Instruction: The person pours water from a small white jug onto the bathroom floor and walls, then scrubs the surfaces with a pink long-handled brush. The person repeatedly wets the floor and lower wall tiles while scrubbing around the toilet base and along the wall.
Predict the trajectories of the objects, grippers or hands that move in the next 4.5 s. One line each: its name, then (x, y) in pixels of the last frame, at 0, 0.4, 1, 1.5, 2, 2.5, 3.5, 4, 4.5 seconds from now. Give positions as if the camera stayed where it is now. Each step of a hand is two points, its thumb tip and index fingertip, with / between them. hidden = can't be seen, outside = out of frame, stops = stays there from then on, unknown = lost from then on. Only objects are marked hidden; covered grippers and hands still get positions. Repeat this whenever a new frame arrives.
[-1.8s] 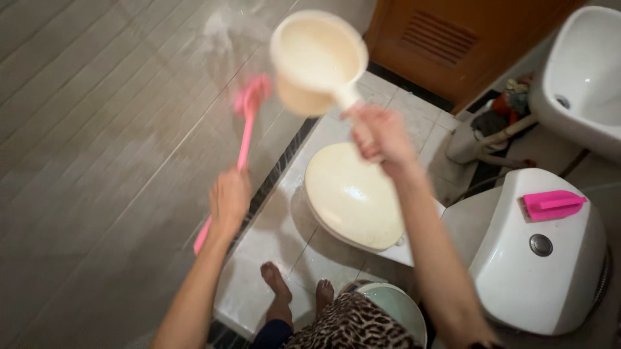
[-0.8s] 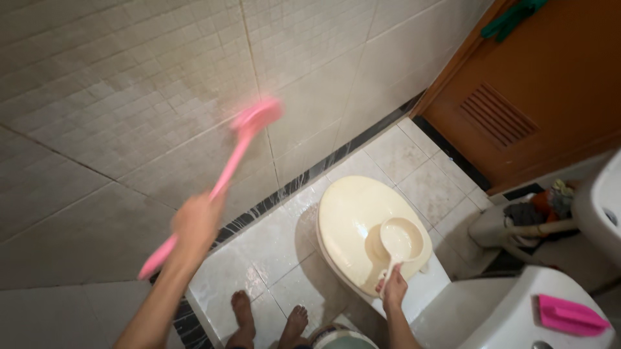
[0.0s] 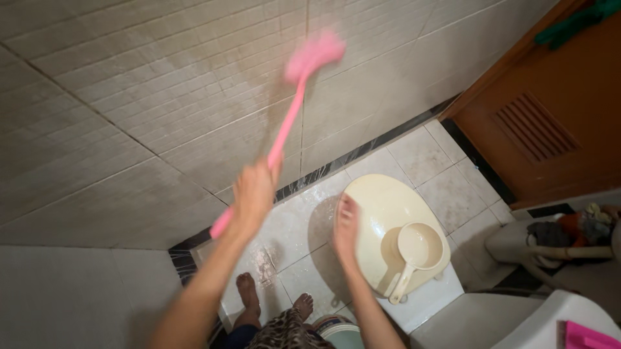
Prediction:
pink long-handled brush: (282, 136) (296, 132) (279, 166) (266, 165) (246, 161) (266, 172) (157, 82) (32, 89) outside
left hand: (280, 156)/(271, 169) (289, 154)/(286, 161) (264, 180)/(258, 170) (134, 152)/(114, 133) (115, 106)/(51, 38) (45, 118)/(53, 47) (12, 169)/outside outside outside
right hand: (340, 208)/(345, 200) (298, 165)/(285, 149) (276, 194)/(279, 177) (261, 199)/(251, 210) (234, 189)/(249, 168) (257, 187)/(268, 167) (211, 163)/(203, 141) (149, 146)/(108, 132) (88, 225)/(75, 212)

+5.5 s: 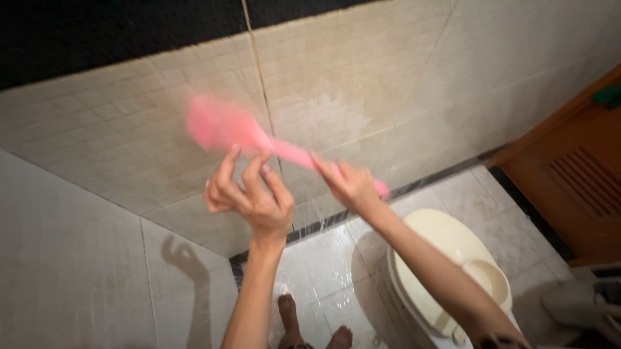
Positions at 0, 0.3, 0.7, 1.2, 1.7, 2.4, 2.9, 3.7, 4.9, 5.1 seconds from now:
pink long-handled brush: (287, 151) (318, 77) (322, 120) (291, 100) (313, 98) (359, 128) (397, 101) (421, 152) (490, 124) (388, 186)
left hand: (265, 167)/(264, 158) (272, 169)/(271, 160) (287, 166)/(287, 155) (289, 159)/(284, 148) (286, 145)/(280, 133) (295, 148)/(290, 136) (317, 122)/(307, 94) (354, 108)/(355, 76) (419, 126)/(428, 108) (429, 125)/(441, 109)
right hand: (329, 172)/(314, 157) (356, 131)/(357, 113) (366, 155)/(360, 139) (334, 161)/(335, 140) (335, 157)/(339, 136) (359, 172)/(373, 152) (378, 156)/(400, 136) (413, 161)/(432, 146) (489, 128)/(475, 136) (395, 187)/(399, 179)

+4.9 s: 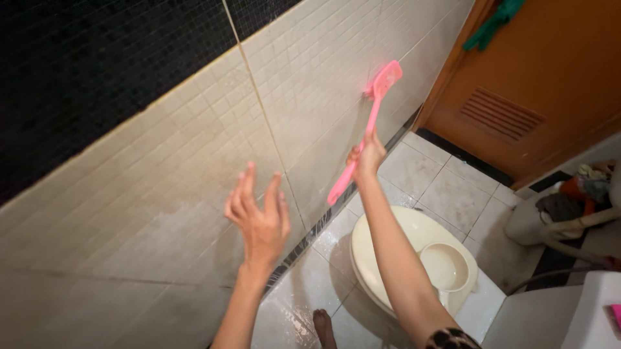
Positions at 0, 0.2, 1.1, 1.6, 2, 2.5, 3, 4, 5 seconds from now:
pink long-handled brush: (369, 133) (303, 232) (325, 212) (334, 189) (362, 109) (397, 73) (363, 103) (277, 253) (250, 280)
left hand: (279, 194)/(276, 174) (297, 178)/(299, 159) (330, 164)/(333, 151) (327, 156)/(329, 144) (303, 131)/(303, 117) (313, 124)/(309, 105) (316, 131)/(313, 117) (172, 295)/(161, 279) (83, 326)/(31, 312)
right hand: (370, 136)/(361, 150) (309, 231)/(311, 217) (336, 199)/(332, 193) (343, 172)/(343, 164) (363, 128)/(361, 123) (406, 80)/(399, 88) (365, 133)/(366, 116) (265, 258)/(274, 235) (263, 301)/(261, 279)

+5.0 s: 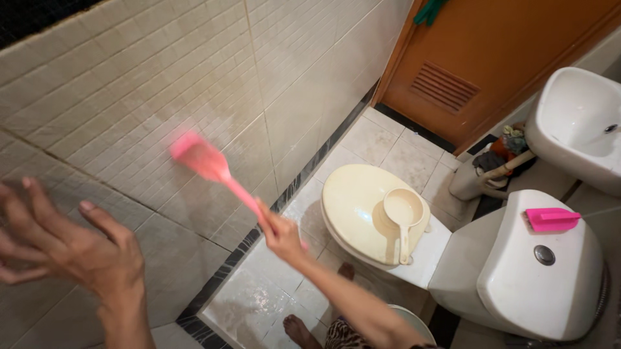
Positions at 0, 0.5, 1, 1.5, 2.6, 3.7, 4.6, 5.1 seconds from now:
pink long-handled brush: (240, 192) (230, 212) (202, 241) (270, 210) (232, 243) (257, 233) (267, 234) (257, 249)
left hand: (86, 203)/(30, 183) (97, 230)/(70, 221) (62, 292)/(33, 292) (118, 286)/(97, 283) (164, 225)/(151, 219) (151, 228)/(140, 223) (231, 239)/(229, 235) (226, 245)/(226, 245)
right hand: (252, 212)/(251, 188) (250, 220)/(237, 203) (225, 238)/(196, 236) (281, 210)/(264, 206) (261, 264)/(260, 251) (246, 236)/(251, 243) (267, 230)/(260, 231) (257, 239)/(251, 242)

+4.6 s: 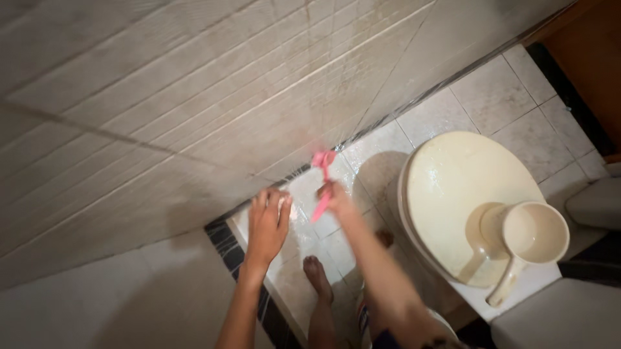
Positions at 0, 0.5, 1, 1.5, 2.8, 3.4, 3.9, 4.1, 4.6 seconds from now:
pink long-handled brush: (326, 184) (307, 195) (295, 204) (282, 246) (335, 172) (294, 236) (298, 214) (313, 201) (292, 206)
left hand: (285, 202)/(284, 194) (276, 198)/(276, 194) (291, 198)/(290, 192) (277, 186)/(280, 179) (272, 205)/(274, 205) (298, 207)/(294, 205) (288, 205)/(288, 214) (270, 212)/(272, 216) (267, 211)/(264, 211)
right hand: (327, 179)/(319, 178) (312, 184)/(303, 183) (315, 182)/(308, 181) (325, 185)/(319, 183) (325, 176)/(322, 178) (301, 208)/(298, 212) (310, 193)/(305, 198) (311, 178)/(308, 183) (294, 200)/(297, 204)

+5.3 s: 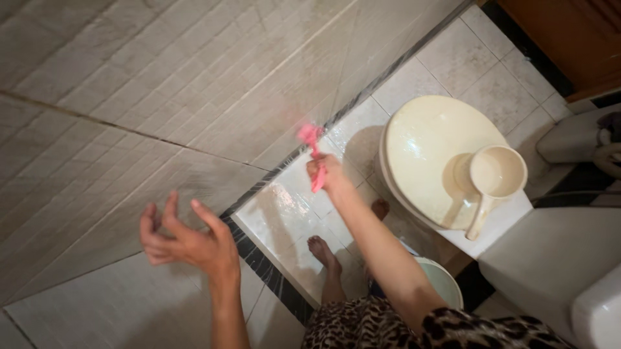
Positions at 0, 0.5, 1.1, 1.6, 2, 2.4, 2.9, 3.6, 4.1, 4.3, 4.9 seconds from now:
pink long-handled brush: (316, 157) (297, 170) (245, 244) (249, 238) (263, 210) (258, 211) (253, 217) (327, 134) (312, 152) (349, 117) (369, 70)
left hand: (196, 199)/(174, 193) (183, 200)/(163, 196) (136, 210)/(111, 209) (120, 215)/(89, 212) (122, 201)/(90, 197) (151, 189)/(125, 183) (167, 181)/(143, 174) (215, 157)/(203, 149) (227, 126)/(215, 115) (247, 111)/(237, 98) (293, 68)/(284, 53)
right hand: (306, 153)/(302, 157) (303, 158)/(301, 161) (265, 211)/(258, 211) (265, 218)/(260, 217) (262, 214)/(264, 197) (264, 216)/(269, 195) (273, 209)/(271, 204) (317, 147)/(319, 132) (326, 161)/(337, 135) (347, 125)/(362, 100) (358, 108)/(368, 85)

